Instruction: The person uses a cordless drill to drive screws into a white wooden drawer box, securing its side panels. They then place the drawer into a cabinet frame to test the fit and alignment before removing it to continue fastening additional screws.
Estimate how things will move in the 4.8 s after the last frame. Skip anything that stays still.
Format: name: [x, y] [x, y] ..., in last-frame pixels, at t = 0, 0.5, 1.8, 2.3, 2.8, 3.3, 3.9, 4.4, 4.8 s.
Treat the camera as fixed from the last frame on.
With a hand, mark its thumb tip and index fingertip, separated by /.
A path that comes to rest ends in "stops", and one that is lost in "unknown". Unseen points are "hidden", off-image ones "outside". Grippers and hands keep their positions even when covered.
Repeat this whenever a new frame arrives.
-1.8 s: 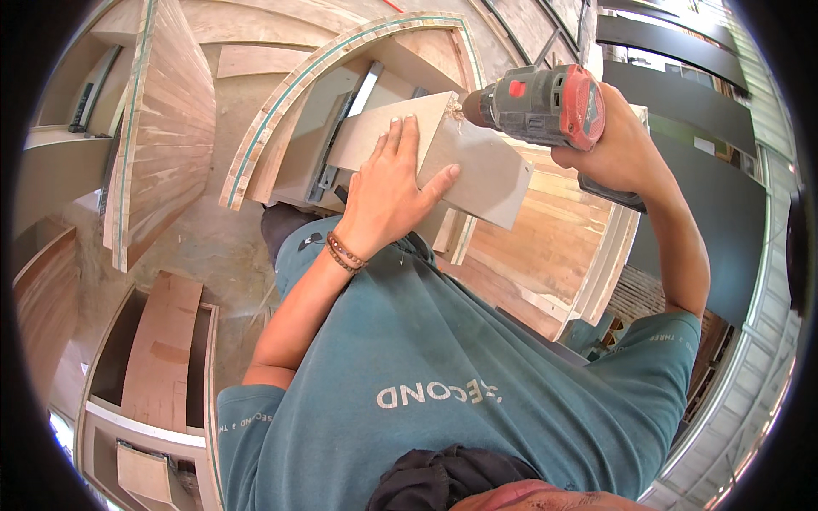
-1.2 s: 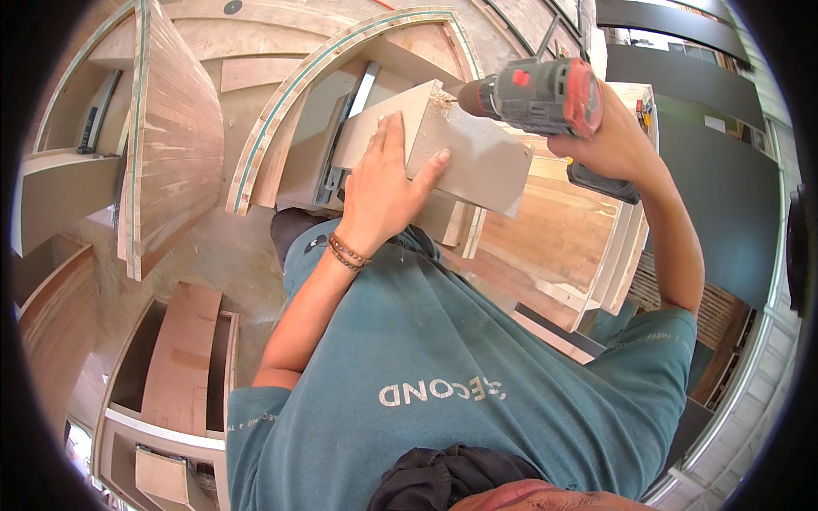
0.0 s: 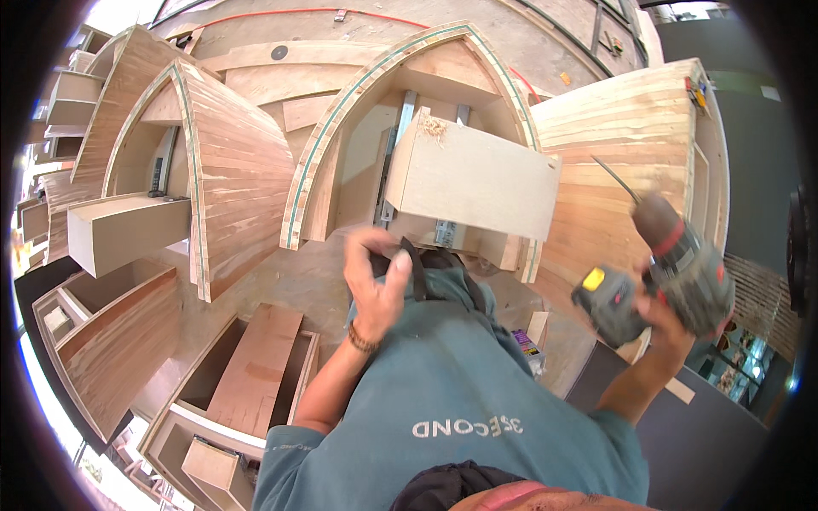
grey and red cordless drill: [671, 281] [641, 317] [717, 342] [698, 279] [688, 277] [686, 283] [686, 303] stops
white wooden drawer box: [473, 179] [473, 179] [411, 139] [415, 143] [403, 131] [373, 118] [430, 161] [453, 403] [447, 442]
left hand: [413, 254]/[395, 238] [489, 293]/[490, 266] [391, 180]/[378, 164] [383, 176]/[374, 174] [374, 172]/[370, 166] [350, 150]/[342, 142] [380, 179]/[383, 168] [430, 393]/[421, 402] [444, 310]/[451, 325]
right hand: [643, 303]/[661, 254] [644, 325]/[652, 298] [722, 333]/[732, 337] [694, 271]/[700, 268] [674, 271]/[684, 268] [670, 291]/[689, 284] [574, 332]/[613, 300] [519, 452]/[531, 411] [505, 491]/[516, 451]

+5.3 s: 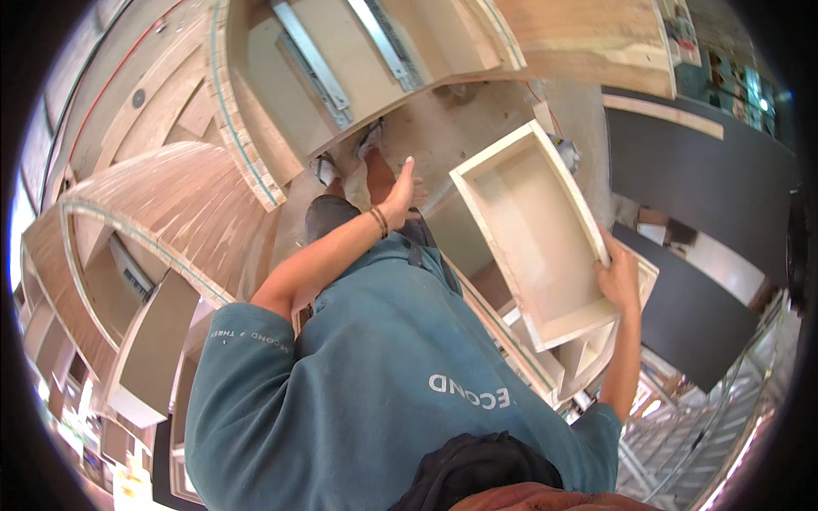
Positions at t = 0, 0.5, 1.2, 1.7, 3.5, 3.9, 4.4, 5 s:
white wooden drawer box: [537, 236] [426, 134] [388, 93] [365, 62] [338, 39] [361, 77] [382, 94] [376, 89]
left hand: [413, 158]/[422, 181] [416, 167]/[360, 140] [365, 123]/[329, 103] [329, 71]/[300, 62] [228, 62]/[195, 64] stops
right hand: [603, 265]/[599, 224] [491, 149]/[489, 116] [439, 114]/[438, 88] [410, 69]/[419, 49] [367, 112]/[366, 114] [390, 156]/[388, 156] [419, 170]/[419, 173] [410, 165]/[415, 169]

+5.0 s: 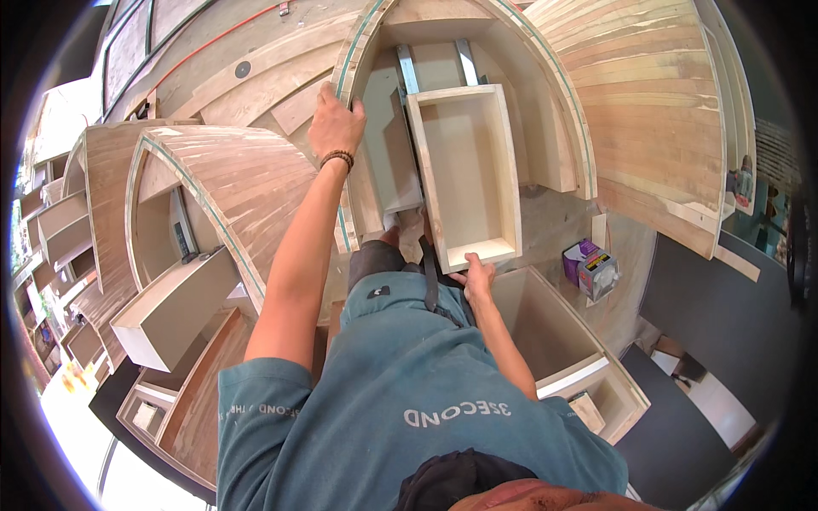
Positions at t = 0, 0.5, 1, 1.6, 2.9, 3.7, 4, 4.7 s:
white wooden drawer box: [465, 176] [460, 135] [457, 115] [458, 116] [450, 112] [461, 124] [466, 161] [478, 250]
left hand: [355, 102]/[325, 88] [356, 103]/[326, 88] [356, 108]/[327, 90] [359, 100]/[324, 80] [351, 103]/[319, 90] [357, 100]/[329, 83] [355, 96]/[327, 79] [356, 123]/[316, 103]
right hand: [469, 252]/[471, 256] [469, 210]/[463, 210] [473, 189]/[462, 187] [487, 231]/[478, 228] [449, 181]/[449, 179] [460, 202]/[459, 199] [464, 232]/[465, 226] [478, 306]/[476, 303]

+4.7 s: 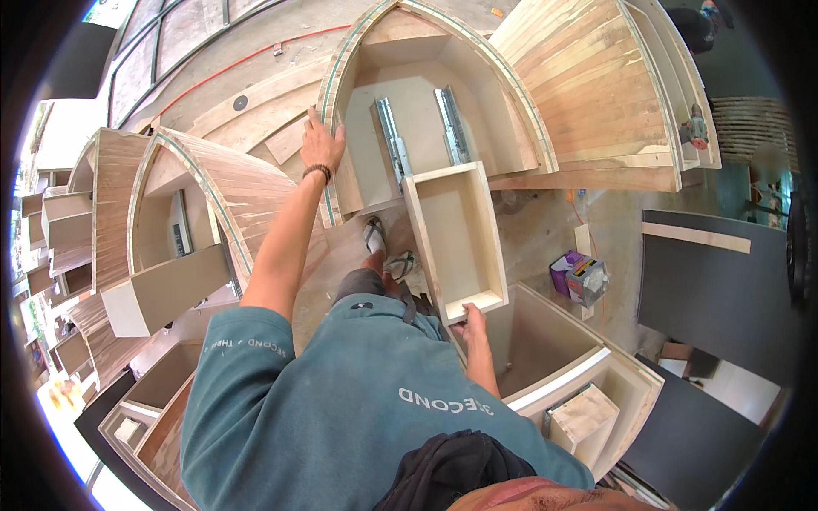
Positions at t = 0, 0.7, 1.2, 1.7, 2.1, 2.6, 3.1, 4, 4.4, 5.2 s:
grey and red cordless drill: [695, 129] [695, 129] [695, 129] [695, 129] [691, 129] [711, 126] [665, 132] [251, 263] [165, 248] [120, 278]
white wooden drawer box: [456, 240] [429, 121] [429, 121] [429, 121] [429, 121] [429, 121] [429, 121] hidden hidden hidden
left hand: [341, 126]/[309, 109] [339, 248]/[337, 248] [349, 257]/[344, 259] [347, 272]/[347, 275] [392, 276]/[388, 280] [407, 271]/[401, 276] [394, 284]/[390, 287] [270, 368]/[270, 360] [149, 358]/[146, 349] [138, 291]/[119, 273]
right hand: [464, 303]/[462, 304] [462, 257]/[457, 253] [529, 217]/[528, 209] [702, 148]/[717, 161] [686, 126]/[694, 130] [715, 121]/[724, 129] unknown

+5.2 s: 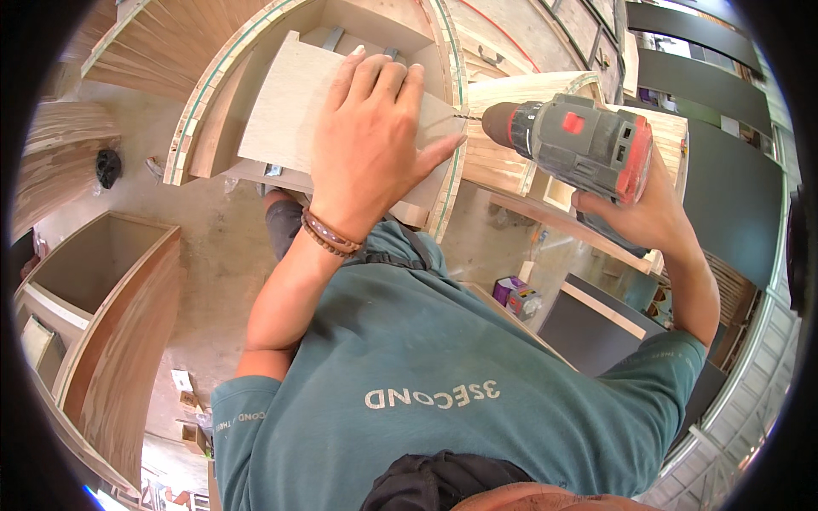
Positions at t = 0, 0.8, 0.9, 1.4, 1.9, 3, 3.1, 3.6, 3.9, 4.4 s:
grey and red cordless drill: [585, 151] [594, 156] [593, 154] [597, 161] [596, 157] [570, 132] [569, 132] [564, 143] [574, 154] [596, 164]
left hand: [454, 132]/[418, 67] [446, 124]/[415, 72] [446, 124]/[415, 72] [445, 122]/[416, 74] [443, 127]/[418, 74] [398, 113]/[406, 91] [400, 112]/[407, 90] [405, 119]/[408, 95] [394, 112]/[401, 87] [392, 115]/[400, 87]
right hand: [575, 199]/[595, 128] [589, 210]/[599, 119] [589, 211]/[597, 116] [589, 209]/[593, 136] [584, 196]/[569, 126] [576, 190]/[546, 113] [576, 191]/[546, 114] [565, 192]/[535, 115] [567, 190]/[541, 117] [589, 200]/[567, 125]

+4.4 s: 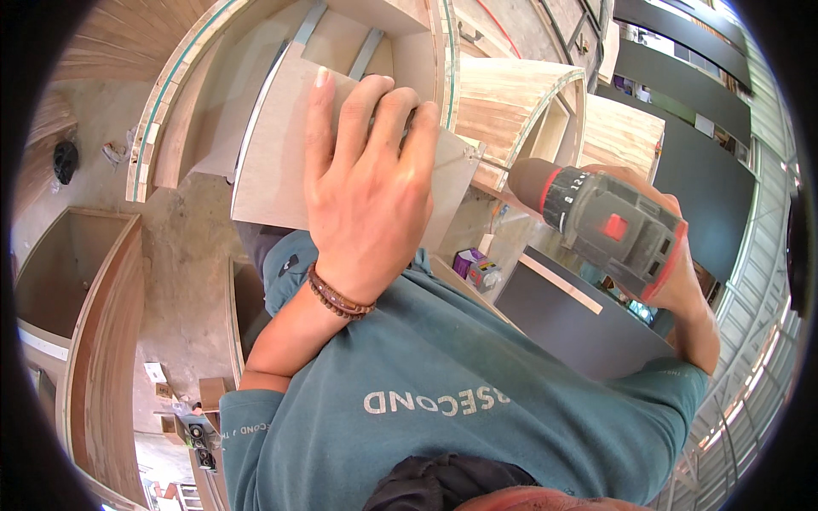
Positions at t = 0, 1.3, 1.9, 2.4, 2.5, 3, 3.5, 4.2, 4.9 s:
grey and red cordless drill: [607, 227] [568, 228] [567, 215] [566, 201] [562, 199] [579, 193] [579, 193] [618, 194] [598, 222]
left hand: [407, 145]/[420, 113] [401, 134]/[422, 115] [394, 130]/[414, 116] [414, 123]/[420, 110] [413, 121]/[418, 110] [407, 123]/[418, 112] [404, 119]/[413, 108] [412, 127]/[416, 106] [447, 193]/[427, 119]
right hand: [593, 259]/[588, 183] [544, 247]/[551, 213] [544, 256]/[556, 205] [552, 240]/[566, 167] [551, 240]/[566, 167] [567, 233]/[577, 178] [567, 235]/[575, 176] [598, 241]/[612, 186] [579, 266]/[577, 180]

